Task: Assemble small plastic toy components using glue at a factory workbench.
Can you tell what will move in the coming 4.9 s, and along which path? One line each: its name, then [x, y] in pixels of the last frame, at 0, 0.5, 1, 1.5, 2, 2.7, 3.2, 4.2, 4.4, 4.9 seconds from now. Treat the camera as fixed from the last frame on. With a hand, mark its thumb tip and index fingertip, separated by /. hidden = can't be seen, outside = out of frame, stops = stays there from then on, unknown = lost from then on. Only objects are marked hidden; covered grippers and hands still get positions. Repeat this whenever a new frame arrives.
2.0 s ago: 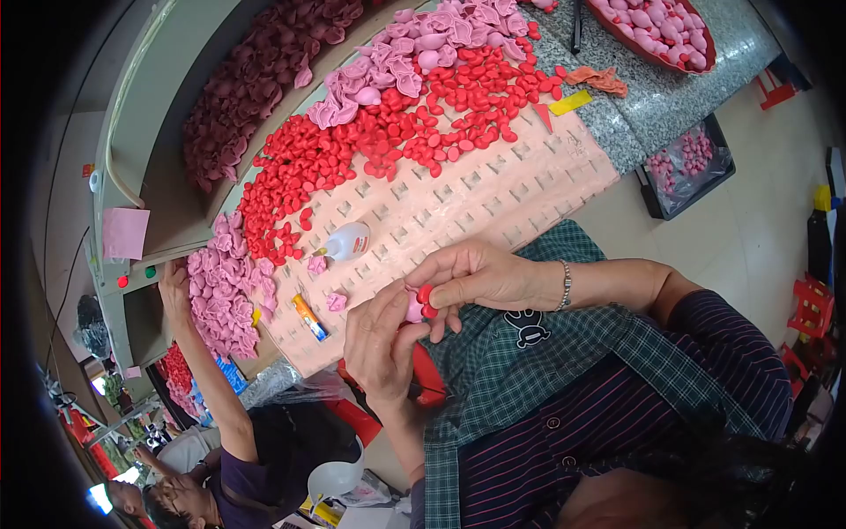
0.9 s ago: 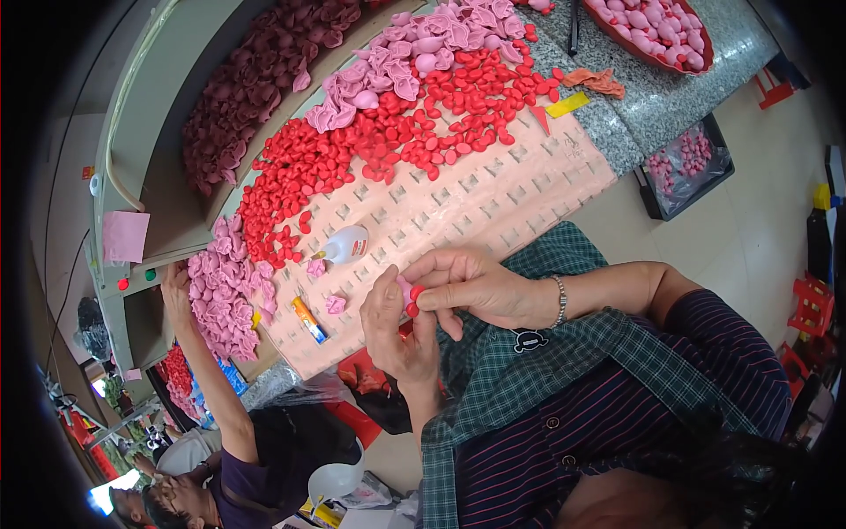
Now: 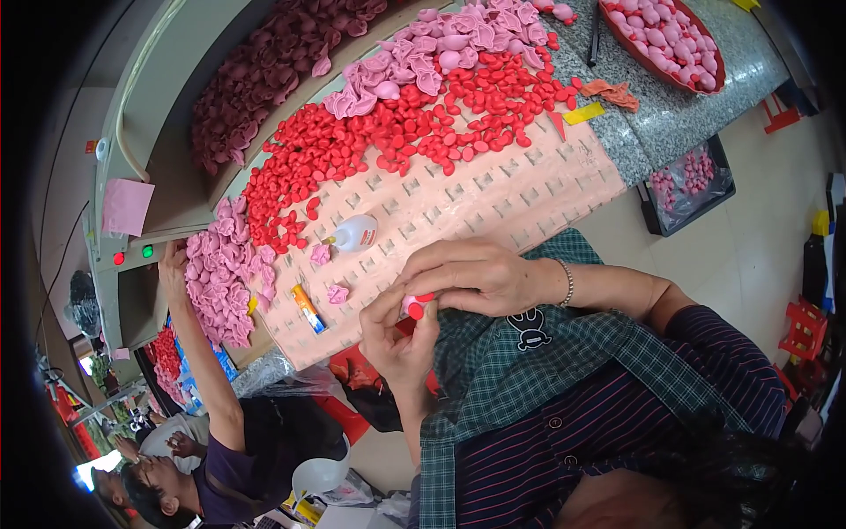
pink toy body with red feet: [415, 305] [431, 307] [446, 309] [434, 300] [427, 320] [432, 292] [437, 301] [437, 296] [438, 295] [439, 289]
left hand: [429, 301]/[396, 293] [444, 311]/[413, 306] [443, 322]/[425, 318] [425, 311]/[411, 313] [420, 329]/[410, 314] [429, 307]/[412, 303] [442, 307]/[412, 302] [438, 299]/[418, 298] [440, 297]/[420, 296] [440, 293]/[417, 290]
right hand: [440, 305]/[411, 288] [445, 307]/[415, 293] [456, 329]/[432, 298] [444, 313]/[421, 291] [444, 317]/[425, 311] [442, 302]/[421, 283] [446, 303]/[430, 292] [445, 302]/[427, 290] [447, 300]/[428, 287] [450, 290]/[428, 284]

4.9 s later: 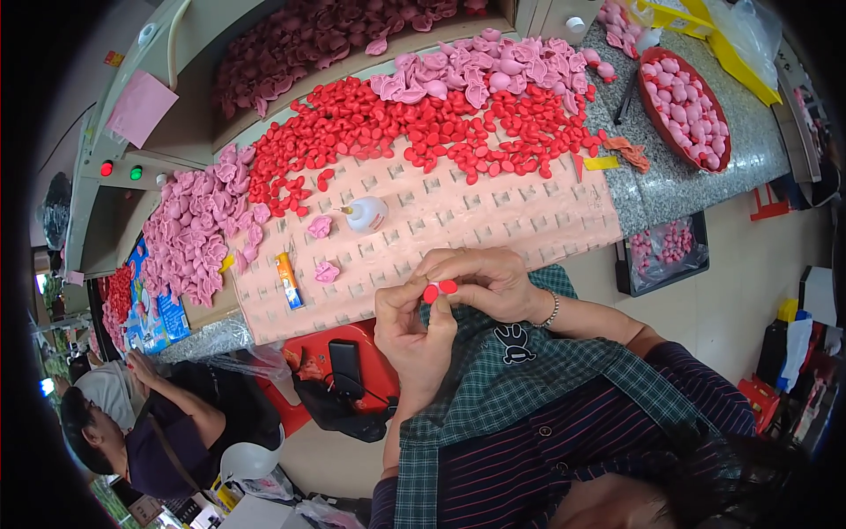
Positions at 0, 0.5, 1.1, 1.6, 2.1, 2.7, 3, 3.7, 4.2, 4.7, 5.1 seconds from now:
pink toy body with red feet: [439, 288] [440, 289] [456, 274] [451, 274] [449, 259] [420, 269] [415, 276] [412, 285] [437, 282] [442, 275] [444, 269]
left hand: [438, 293]/[416, 285] [437, 296]/[419, 287] [443, 291]/[436, 285] [436, 291]/[428, 285] [440, 280]/[434, 267] [408, 285]/[405, 274] [403, 287]/[401, 274] [402, 293]/[396, 279] [430, 298]/[411, 286] [437, 290]/[418, 274] [440, 283]/[426, 271]
right hand: [448, 293]/[431, 281] [447, 296]/[430, 284] [465, 288]/[445, 266] [462, 286]/[437, 266] [460, 266]/[432, 248] [431, 277]/[415, 244] [432, 285]/[418, 262] [432, 288]/[417, 274] [445, 301]/[426, 268] [450, 285]/[432, 261] [453, 275]/[434, 258]

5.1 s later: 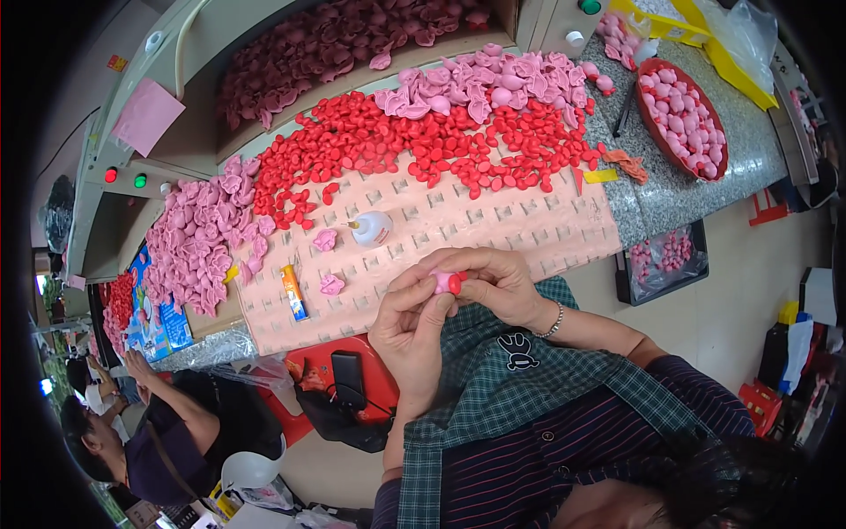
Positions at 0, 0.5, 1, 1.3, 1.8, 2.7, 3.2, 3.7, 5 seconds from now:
pink toy body with red feet: [448, 282] [452, 276] [456, 270] [445, 277] [440, 285] [444, 292] [441, 294] [428, 294] [430, 298]
left hand: [445, 296]/[432, 284] [452, 291]/[439, 281] [455, 283]/[440, 269] [443, 285]/[430, 278] [435, 298]/[420, 280] [444, 300]/[428, 283] [440, 301]/[424, 284] [435, 306]/[411, 280] [437, 305]/[414, 285]
right hand: [457, 287]/[439, 271] [459, 280]/[439, 264] [465, 266]/[446, 252] [458, 275]/[436, 258] [449, 293]/[431, 274] [450, 303]/[436, 284] [448, 301]/[432, 284] [437, 297]/[421, 278] [440, 300]/[427, 286]

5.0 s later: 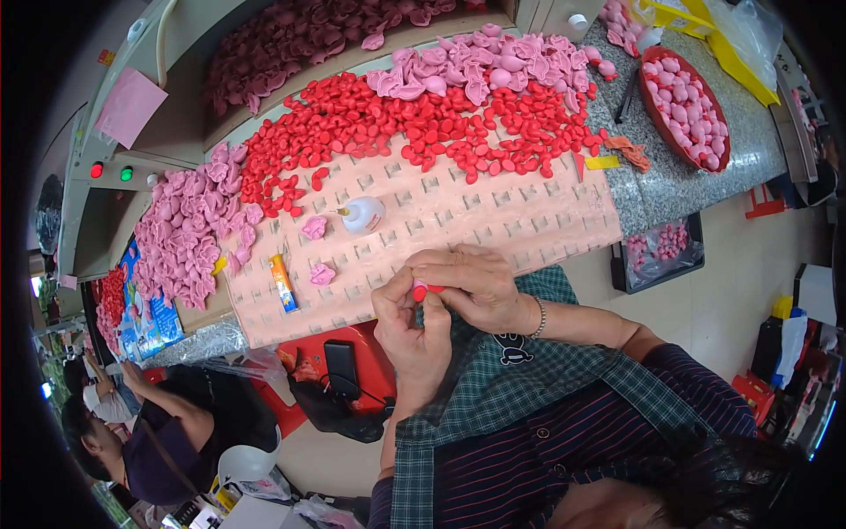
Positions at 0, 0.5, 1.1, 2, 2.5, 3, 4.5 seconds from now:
pink toy body with red feet: [424, 288] [424, 290] [424, 287] [443, 274] [437, 274] [440, 273] [429, 275]
left hand: [432, 295]/[407, 274] [431, 293]/[411, 276] [432, 291]/[412, 274] [432, 290]/[421, 278] [428, 288]/[419, 283] [425, 286]/[421, 273] [449, 290]/[411, 258]
right hand: [435, 290]/[421, 275] [434, 291]/[422, 276] [433, 289]/[421, 273] [446, 291]/[432, 255] [441, 291]/[423, 257] stops

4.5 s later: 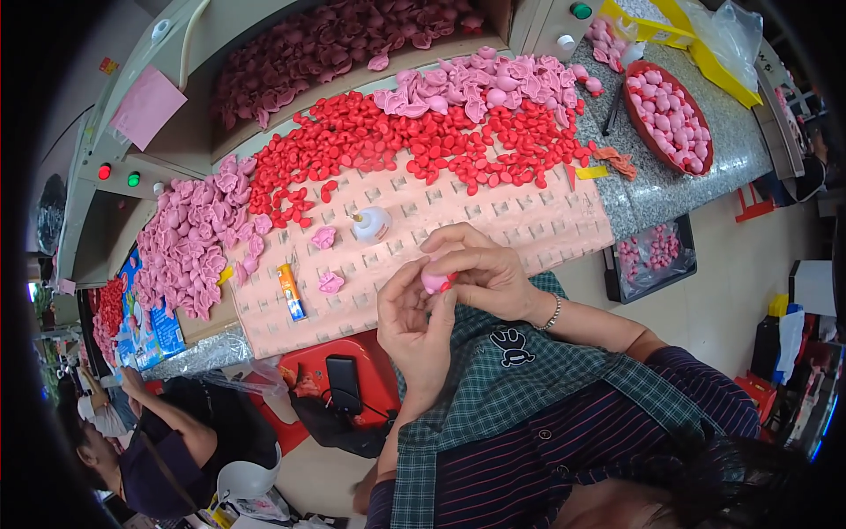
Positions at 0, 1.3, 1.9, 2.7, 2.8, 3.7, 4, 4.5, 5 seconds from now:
pink toy body with red feet: [436, 280] [451, 275] [445, 282] [446, 281] [448, 281] [458, 287] stops
left hand: [455, 294]/[418, 265] [450, 287]/[432, 258] [438, 290]/[432, 285] [447, 290]/[435, 276] [449, 290]/[436, 276] [450, 295]/[443, 291] [444, 297]/[439, 295] stops
right hand: [449, 298]/[429, 264] [460, 291]/[452, 268] [451, 292]/[444, 267] [452, 293]/[445, 266] [453, 291]/[447, 266] [459, 301]/[452, 274] [452, 302]/[447, 276] stops

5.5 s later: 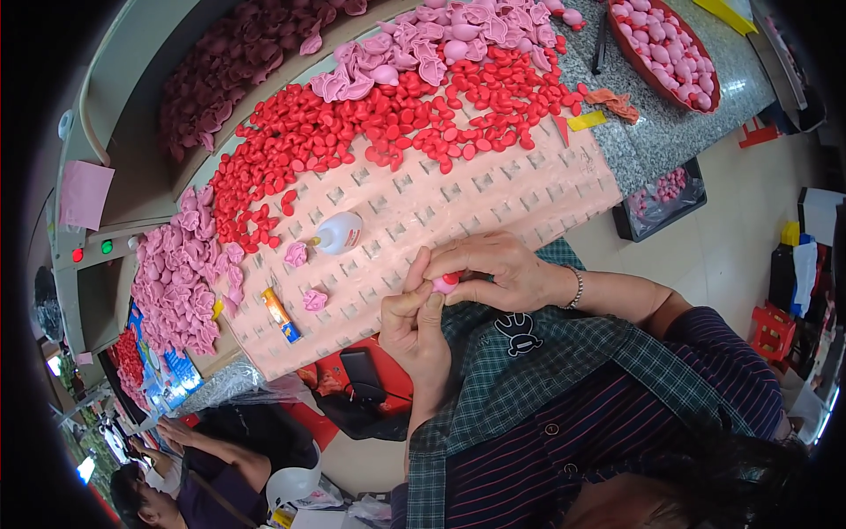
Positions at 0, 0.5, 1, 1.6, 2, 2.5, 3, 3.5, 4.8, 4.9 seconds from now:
left hand: [435, 290]/[428, 294] [436, 291]/[428, 297] [438, 292]/[430, 299] [441, 293]/[431, 295] [438, 291]/[429, 294] [438, 293]/[422, 288] [436, 291]/[425, 289] [438, 290]/[427, 289] [430, 287]/[418, 268] [431, 286]/[419, 267]

